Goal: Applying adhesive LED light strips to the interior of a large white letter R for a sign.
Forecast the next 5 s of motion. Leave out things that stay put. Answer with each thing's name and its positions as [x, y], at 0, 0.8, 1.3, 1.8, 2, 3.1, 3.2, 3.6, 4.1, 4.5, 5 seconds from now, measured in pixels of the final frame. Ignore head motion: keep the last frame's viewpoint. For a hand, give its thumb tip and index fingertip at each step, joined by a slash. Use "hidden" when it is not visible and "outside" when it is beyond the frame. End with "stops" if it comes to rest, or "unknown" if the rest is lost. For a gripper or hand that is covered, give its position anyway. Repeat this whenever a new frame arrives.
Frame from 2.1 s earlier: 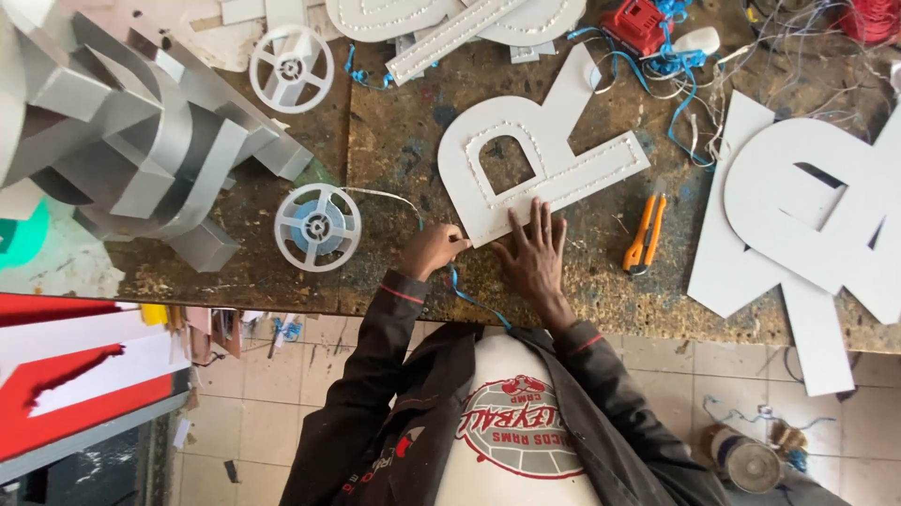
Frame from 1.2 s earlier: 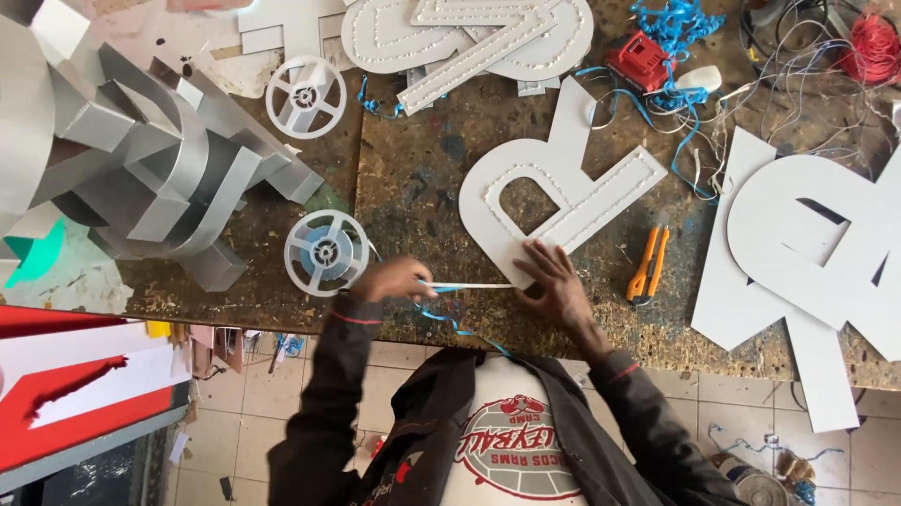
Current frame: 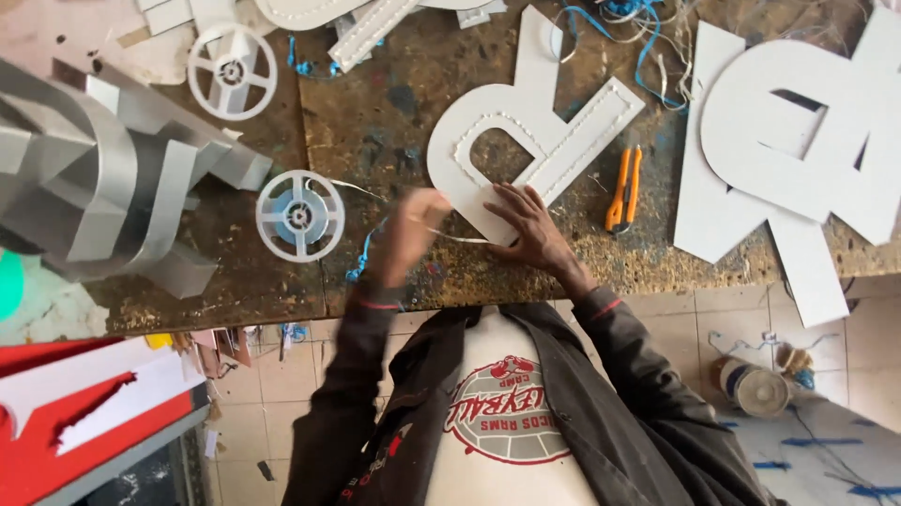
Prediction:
white LED strip: [422, 228] [432, 230] [437, 214] [429, 189] [426, 185] [429, 208] [438, 194] [423, 182] [483, 209] [480, 209] [470, 199]
left hand: [436, 207]/[440, 199] [516, 243]/[515, 242] [528, 240]/[530, 240] [510, 226]/[510, 226] [509, 221]/[509, 218] [526, 236]/[522, 236] [512, 230]/[508, 231] [508, 209]/[511, 207] [478, 199]/[479, 201] [473, 200]/[474, 193] [462, 184]/[462, 182]
right hand: [488, 252]/[483, 208] [530, 254]/[530, 230] [536, 245]/[534, 241] [530, 243]/[535, 237] [527, 241]/[532, 237] [533, 240]/[533, 235] stops

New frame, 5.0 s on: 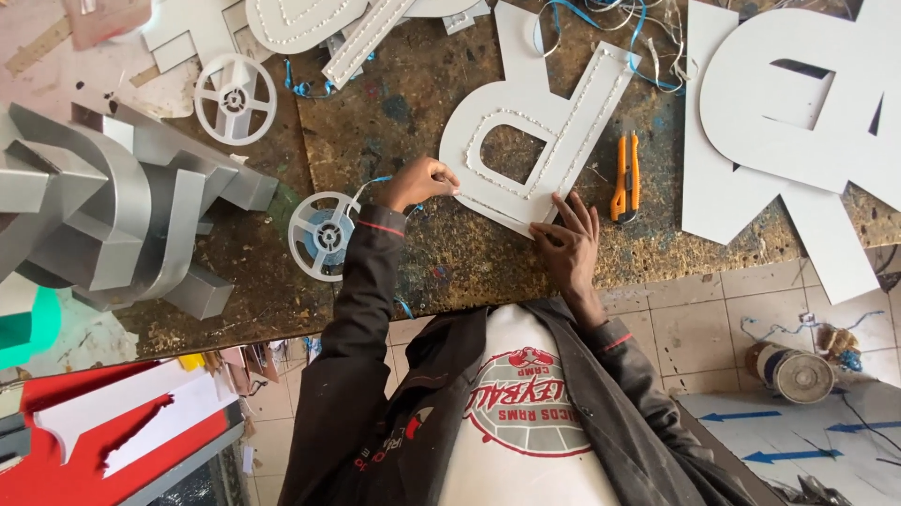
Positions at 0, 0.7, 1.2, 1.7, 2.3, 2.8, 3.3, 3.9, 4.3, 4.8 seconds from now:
large white letter R with LED strips: [535, 126] [537, 121] [537, 122] [537, 123] [542, 125] [535, 124] [539, 142] [519, 137] [517, 127] [517, 127]
white plastic reel with blue center: [328, 236] [328, 236] [328, 236] [328, 236] [328, 236] [328, 236] [328, 236] [357, 239] [363, 224] [316, 229]
white LED strip: [467, 198] [467, 194] [467, 194] [469, 194] [468, 192] [464, 192] [455, 221] [461, 250] [464, 231] [437, 211]
curly blue backing tape: [403, 305] [403, 305] [403, 305] [403, 305] [403, 305] [403, 305] [403, 305] [403, 305] [403, 305] [410, 254]
orange utility knife: [625, 177] [625, 177] [625, 177] [625, 177] [625, 177] [625, 177] [625, 177] [655, 143] [667, 106] [667, 106]
left hand: [457, 183]/[457, 182] [457, 183]/[455, 181] [458, 186]/[456, 182] [459, 183]/[457, 180] [460, 182]/[452, 177] [457, 187]/[458, 185] [447, 216]/[448, 212] [395, 227]/[385, 196] [351, 218]/[318, 208] [335, 229]/[322, 231]
right hand: [529, 229]/[533, 222] [532, 232]/[535, 228] [535, 232]/[535, 230] [536, 231]/[541, 215] [518, 220]/[529, 199] [490, 227]/[505, 166] [535, 255]/[516, 213] [614, 204]/[564, 177] [442, 243]/[438, 220] [501, 194]/[504, 194]

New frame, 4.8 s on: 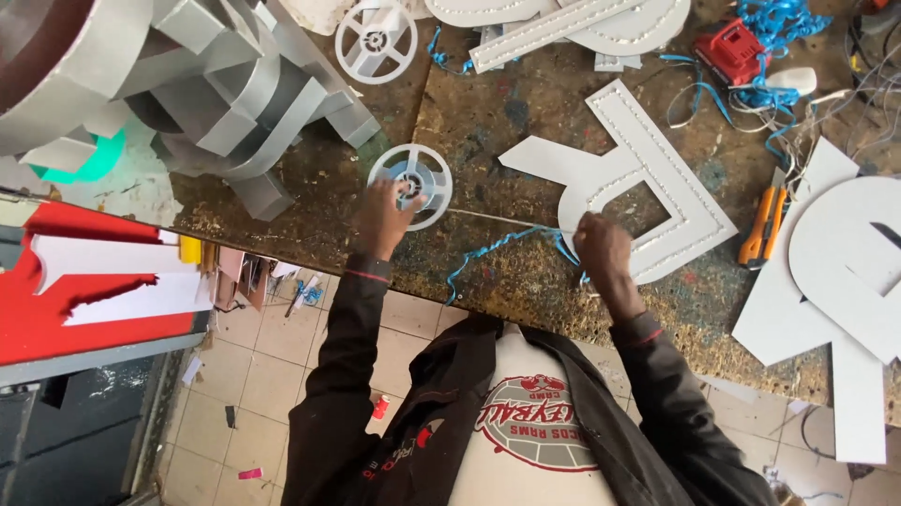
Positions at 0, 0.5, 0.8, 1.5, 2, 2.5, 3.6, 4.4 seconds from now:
white plastic reel with blue center: [408, 187] [428, 173] [399, 184] [416, 204] [419, 197] [474, 120] [382, 43] [382, 43]
white LED strip: [507, 221] [506, 173] [490, 169] [471, 158] [482, 163] [563, 106] [441, 124] [505, 172]
left hand: [421, 195]/[406, 191] [448, 188]/[419, 162] [423, 174]/[373, 163] [418, 174]/[409, 154] [395, 167]/[397, 159] [463, 181]/[458, 146] [505, 147]/[507, 124] [608, 277]/[587, 284]
right hand: [575, 231]/[577, 233] [490, 186]/[499, 174] [517, 189]/[527, 182] [481, 173]/[488, 159] [466, 159]/[467, 157] [589, 130]/[584, 127] [658, 263]/[656, 247] [668, 260]/[687, 238]

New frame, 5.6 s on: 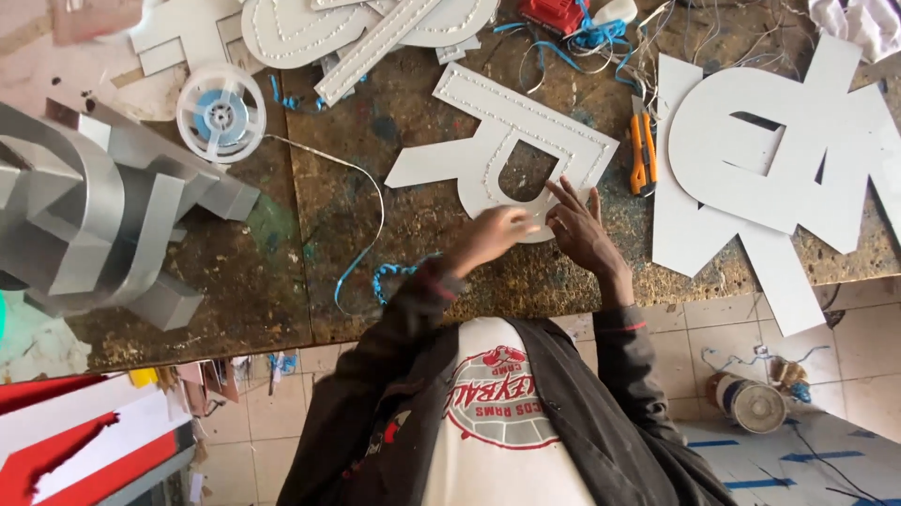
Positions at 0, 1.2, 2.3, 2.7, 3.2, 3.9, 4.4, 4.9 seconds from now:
large white letter R with LED strips: [505, 146] [501, 150] [503, 150] [501, 149] [505, 148] [491, 173] stops
left hand: [533, 228]/[526, 217] [533, 227]/[531, 228] [524, 233]/[514, 234] [521, 233]/[512, 234] [516, 229]/[490, 232] [540, 222]/[530, 232] [539, 232]/[528, 238] [499, 242]/[490, 248]
right hand: [547, 225]/[548, 227] [540, 229]/[541, 223] [534, 225]/[545, 197] [524, 222]/[556, 179] [525, 229]/[551, 179] [552, 216]/[549, 161] [551, 213]/[582, 181] [546, 216]/[579, 182]

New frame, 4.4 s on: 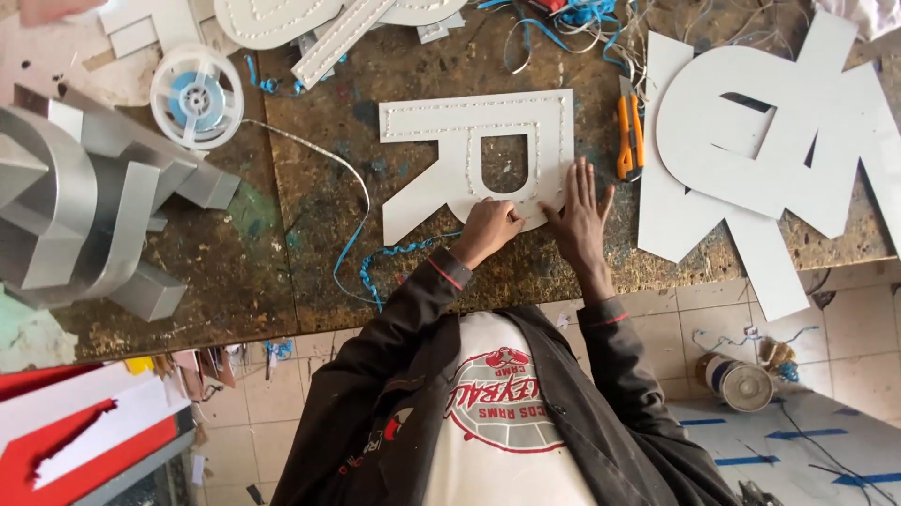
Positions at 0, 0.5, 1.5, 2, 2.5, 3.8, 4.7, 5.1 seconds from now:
large white letter R with LED strips: [474, 156] [477, 153] [453, 171] [454, 170] [452, 171] [444, 181] stops
white LED strip: [346, 164] [351, 166] [340, 163] [338, 162] [336, 163] [331, 178] stops
left hand: [524, 218]/[513, 225] [483, 229]/[475, 235] [439, 232]/[428, 225] [516, 203]/[512, 203] [513, 207]/[508, 209] [493, 218]/[490, 211] [470, 208]/[467, 207] [468, 206]/[465, 207]
right hand: [535, 200]/[569, 165] [531, 203]/[565, 166] [530, 167]/[541, 126] [530, 164]/[539, 125] [521, 175]/[539, 125] [496, 199]/[505, 163] [491, 192]/[503, 158] [490, 192]/[504, 158]

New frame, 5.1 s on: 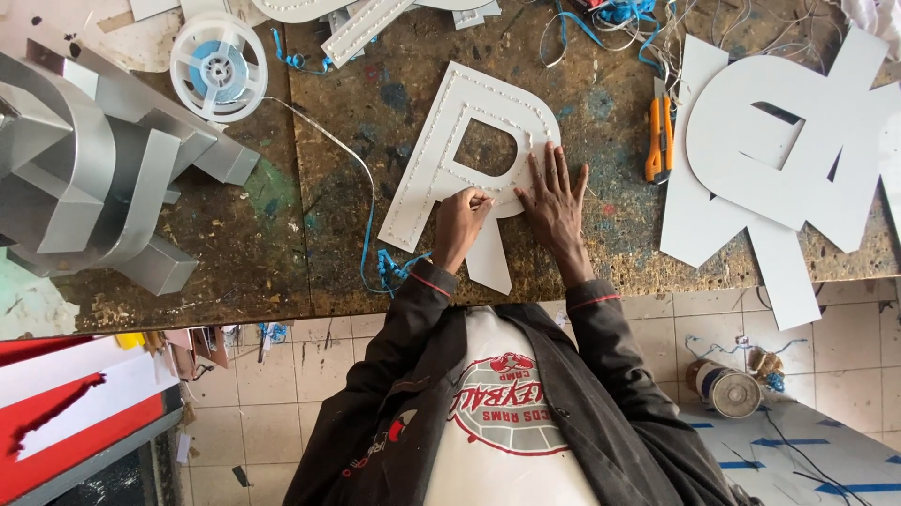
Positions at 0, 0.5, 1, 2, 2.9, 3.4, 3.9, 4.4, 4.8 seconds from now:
white LED strip: [355, 155] [353, 154] [351, 140] [345, 136] [344, 144] [343, 151] [347, 151] [341, 199] [313, 202]
left hand: [490, 200]/[486, 200] [488, 203]/[482, 204] [476, 204]/[469, 202] [458, 229]/[458, 228] [455, 268]/[457, 273] [452, 264]/[454, 273] [452, 268]/[453, 274] [447, 315]/[443, 323] [455, 322]/[444, 306]
right hand: [514, 186]/[530, 153] [496, 193]/[530, 156] [478, 200]/[517, 166] [468, 207]/[468, 204] [472, 207]/[466, 205] [469, 207]/[461, 205] [465, 214]/[463, 206] [450, 228]/[463, 202] [449, 234]/[464, 199]

